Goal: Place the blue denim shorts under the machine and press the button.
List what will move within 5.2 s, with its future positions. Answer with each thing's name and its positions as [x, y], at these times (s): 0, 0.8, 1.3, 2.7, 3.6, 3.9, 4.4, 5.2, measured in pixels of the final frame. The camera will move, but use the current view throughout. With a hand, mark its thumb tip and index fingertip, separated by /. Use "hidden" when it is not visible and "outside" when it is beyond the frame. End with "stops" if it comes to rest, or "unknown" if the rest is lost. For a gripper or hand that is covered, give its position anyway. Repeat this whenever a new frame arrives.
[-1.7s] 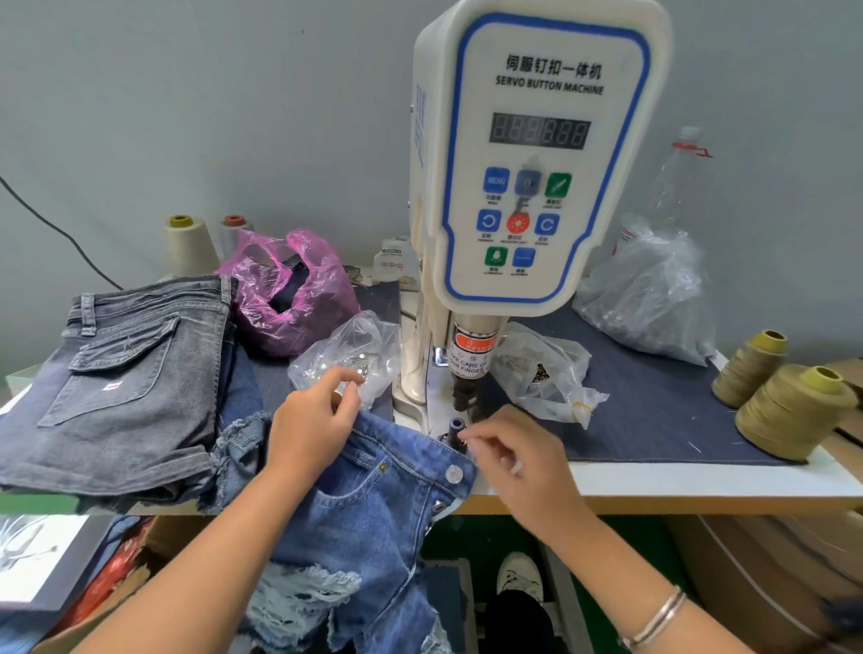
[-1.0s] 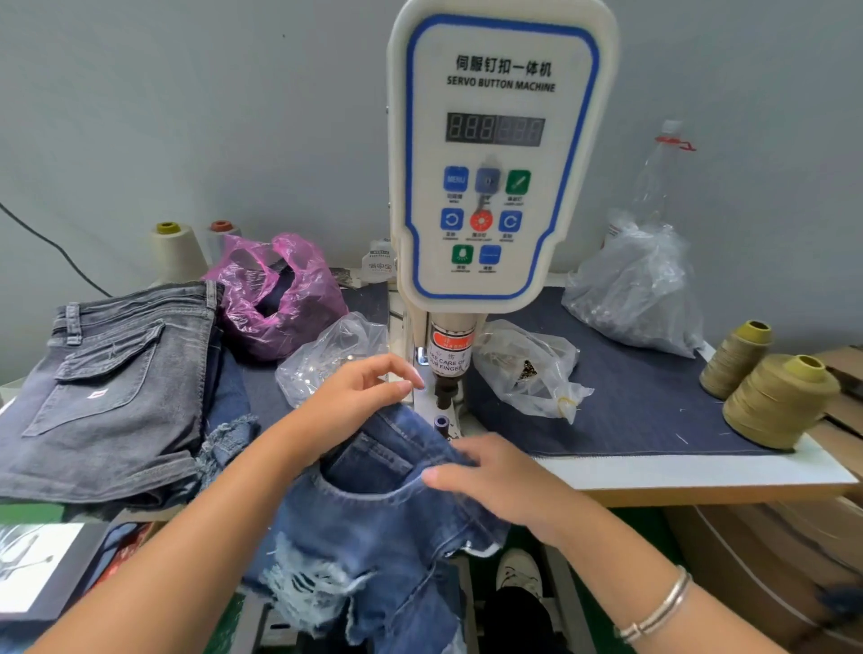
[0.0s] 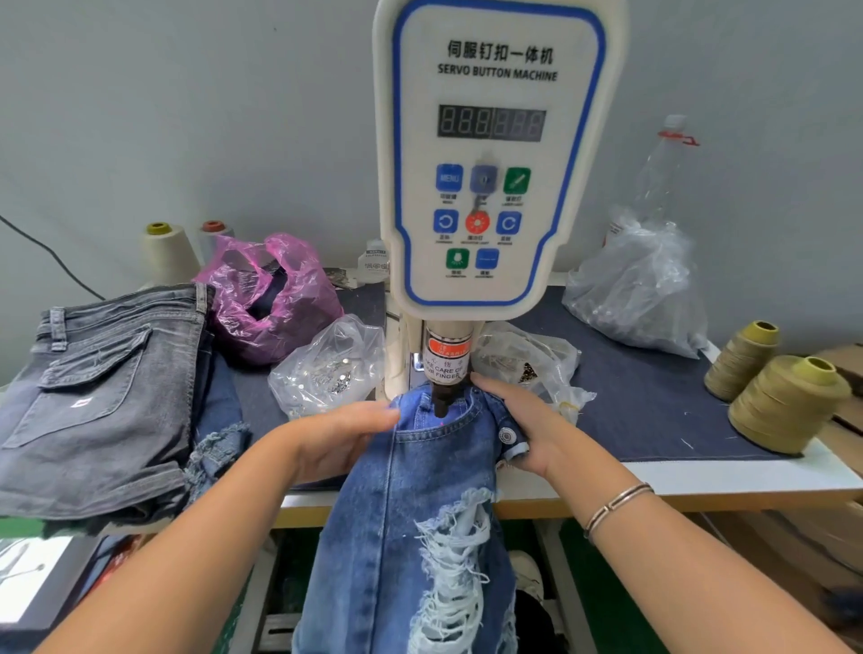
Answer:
left hand: [416, 421]/[430, 425] [426, 429]/[441, 421] [423, 434]/[442, 417] [421, 429]/[433, 406] [423, 429]/[434, 402] [424, 428]/[433, 403] [424, 427]/[432, 402] [394, 460]/[434, 426]
right hand: [462, 377]/[442, 393] [488, 423]/[474, 414] [488, 413]/[470, 411] [489, 410]/[468, 409] [490, 410]/[469, 409] [490, 411]/[469, 409] [489, 411]/[470, 409] [491, 435]/[459, 439]

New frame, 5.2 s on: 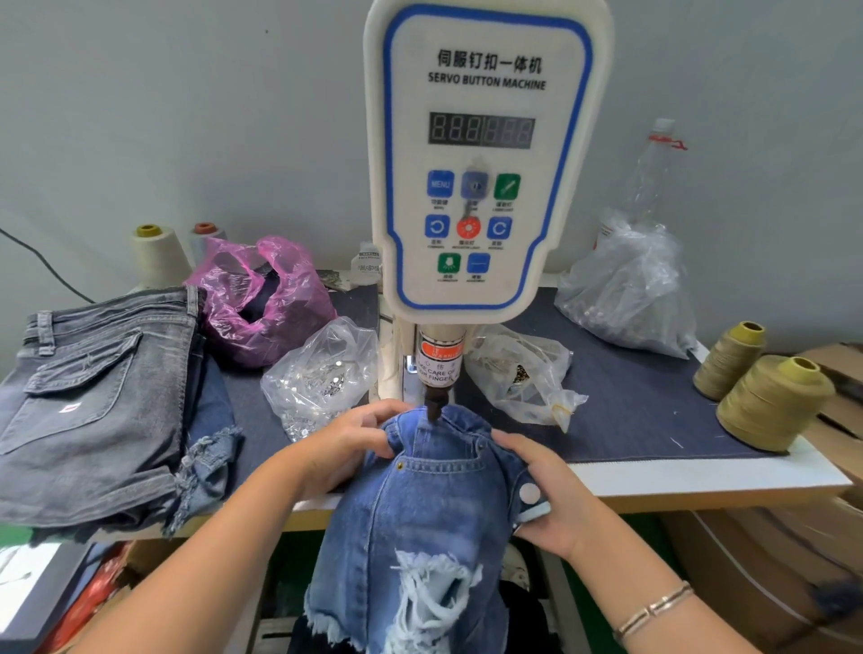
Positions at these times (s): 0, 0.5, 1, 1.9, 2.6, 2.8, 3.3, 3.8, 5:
blue ripped denim shorts: [415, 529] [357, 527] [242, 471] [273, 512] [281, 506] [283, 509] [282, 509] [285, 509] [274, 509]
left hand: [387, 462]/[427, 428] [356, 429]/[377, 429] [213, 311]/[240, 309] [278, 397]/[331, 403] [292, 418]/[314, 428] [291, 418]/[317, 429] [292, 418]/[318, 427] [291, 418]/[318, 426] [254, 420]/[271, 416]
right hand: [483, 436]/[453, 441] [387, 433]/[347, 445] [344, 545]/[342, 546] [535, 368]/[518, 408] [508, 369]/[518, 371] [508, 371]/[517, 372] [458, 425]/[453, 432] [432, 423]/[425, 429] [333, 388]/[317, 373]

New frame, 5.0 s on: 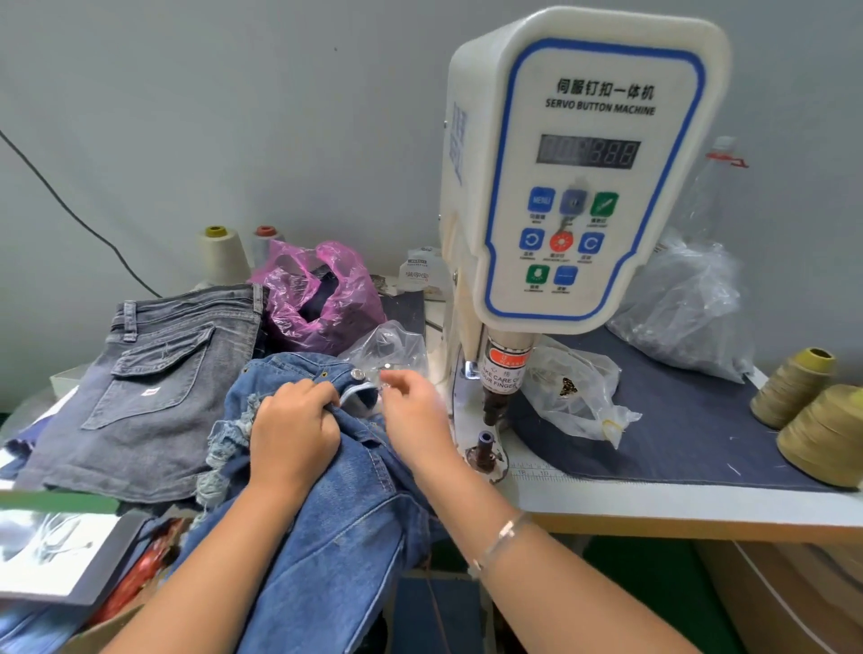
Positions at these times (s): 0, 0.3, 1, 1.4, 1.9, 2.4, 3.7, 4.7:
blue ripped denim shorts: [330, 502] [327, 499] [330, 502] [327, 500] [332, 505] [332, 506] [337, 512] [398, 535]
left hand: [317, 414]/[329, 412] [313, 417]/[327, 414] [316, 418]/[330, 415] [318, 417]/[331, 414] [320, 416]/[332, 412] [319, 416]/[332, 411] [355, 391]/[386, 391] [438, 447]/[452, 447]
right hand: [390, 389]/[375, 374] [405, 382]/[398, 374] [400, 382]/[394, 371] [391, 368]/[390, 367] [512, 439]/[510, 446] [486, 432]/[486, 433] [405, 543]/[417, 483] [491, 481]/[474, 498]

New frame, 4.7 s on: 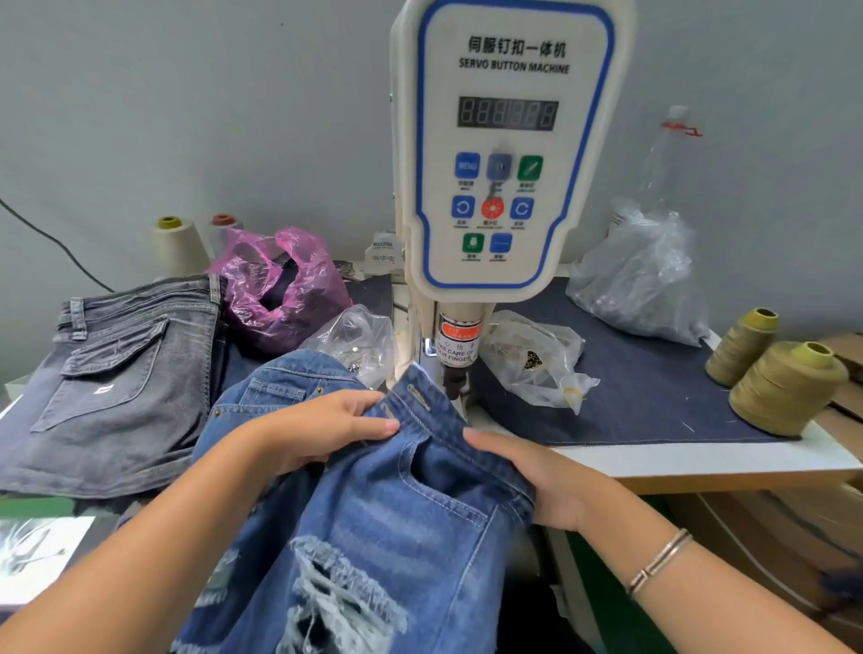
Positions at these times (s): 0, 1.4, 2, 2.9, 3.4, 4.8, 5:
blue ripped denim shorts: [364, 512] [413, 495] [423, 501] [435, 505] [429, 506] stops
left hand: [402, 425]/[416, 423] [429, 369]/[435, 368] [434, 389]/[436, 383] [434, 389]/[446, 391] [432, 388]/[436, 381] [422, 398]/[438, 391] [419, 401]/[438, 393]
right hand: [453, 453]/[439, 472] [482, 471]/[498, 351] [514, 441]/[488, 378] [503, 454]/[479, 381] [499, 414]/[482, 399] [494, 388]/[476, 398] [494, 389]/[476, 399]

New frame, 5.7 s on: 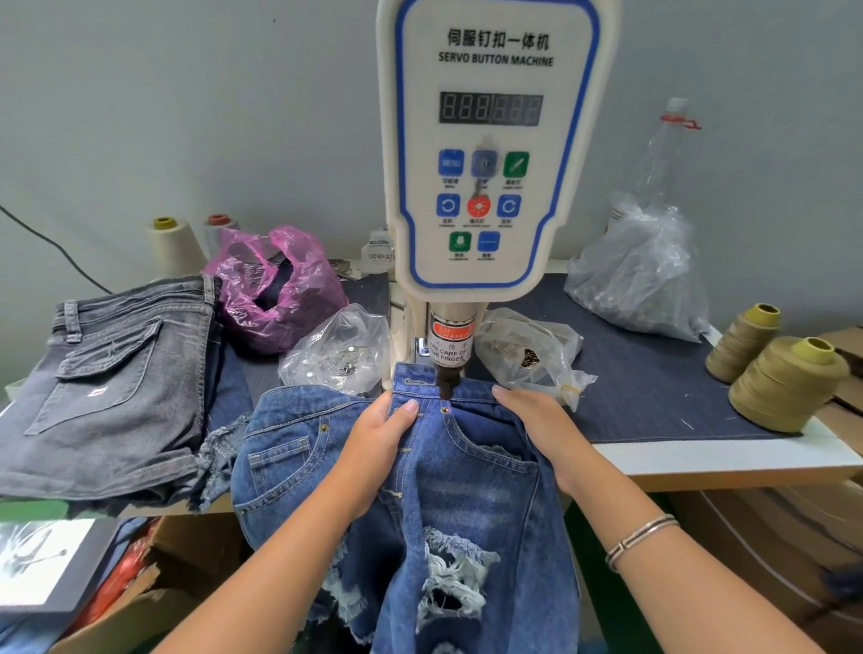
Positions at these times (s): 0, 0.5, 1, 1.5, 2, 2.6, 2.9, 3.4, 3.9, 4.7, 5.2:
blue ripped denim shorts: [423, 510] [422, 506] [397, 510] [360, 476] [350, 507] [352, 513] [349, 516] stops
left hand: [415, 400]/[433, 389] [432, 401]/[440, 398] [391, 433]/[412, 420] [314, 374]/[330, 370] [336, 421]/[335, 433] [338, 420]/[319, 435] [337, 417]/[319, 430] stops
right hand: [490, 388]/[472, 398] [494, 386]/[474, 398] [481, 419]/[470, 436] [529, 360]/[520, 356] [528, 357]/[528, 354] [539, 356]/[540, 354] [461, 400]/[459, 400] [453, 400]/[447, 398] [447, 404]/[446, 406] [461, 398]/[456, 393] [446, 405]/[458, 383]

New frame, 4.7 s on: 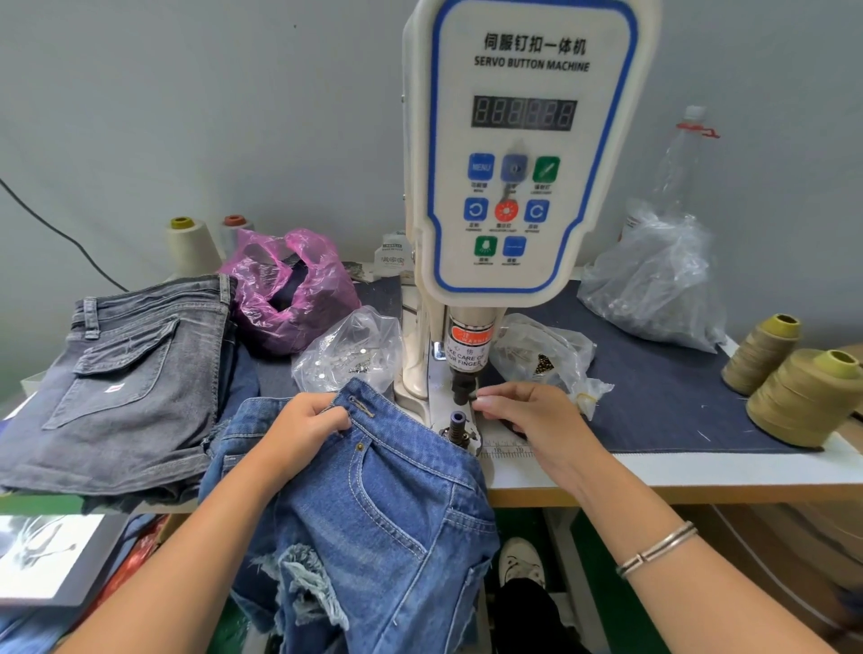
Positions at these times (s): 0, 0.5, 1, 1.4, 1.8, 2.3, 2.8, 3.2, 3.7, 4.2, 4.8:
blue ripped denim shorts: [359, 519] [358, 520] [358, 520] [358, 520] [358, 519] [349, 520] [335, 508] [331, 513] [332, 513] [338, 521] [356, 522]
left hand: [350, 420]/[328, 431] [350, 419]/[327, 432] [351, 419]/[326, 430] [350, 419]/[327, 432] [352, 419]/[325, 430] [350, 422]/[334, 437] [345, 423]/[329, 429] [344, 424]/[325, 431] [346, 425]/[326, 429] [349, 423]/[349, 435] [345, 422]/[333, 434]
right hand: [475, 404]/[470, 398] [460, 410]/[473, 389] [454, 409]/[472, 388] [460, 413]/[477, 388] [458, 414]/[477, 388] [386, 439]/[352, 433] [367, 362]/[363, 360] [373, 361]/[366, 356] [368, 360]/[362, 355] [359, 426]/[360, 426] [460, 404]/[457, 403]

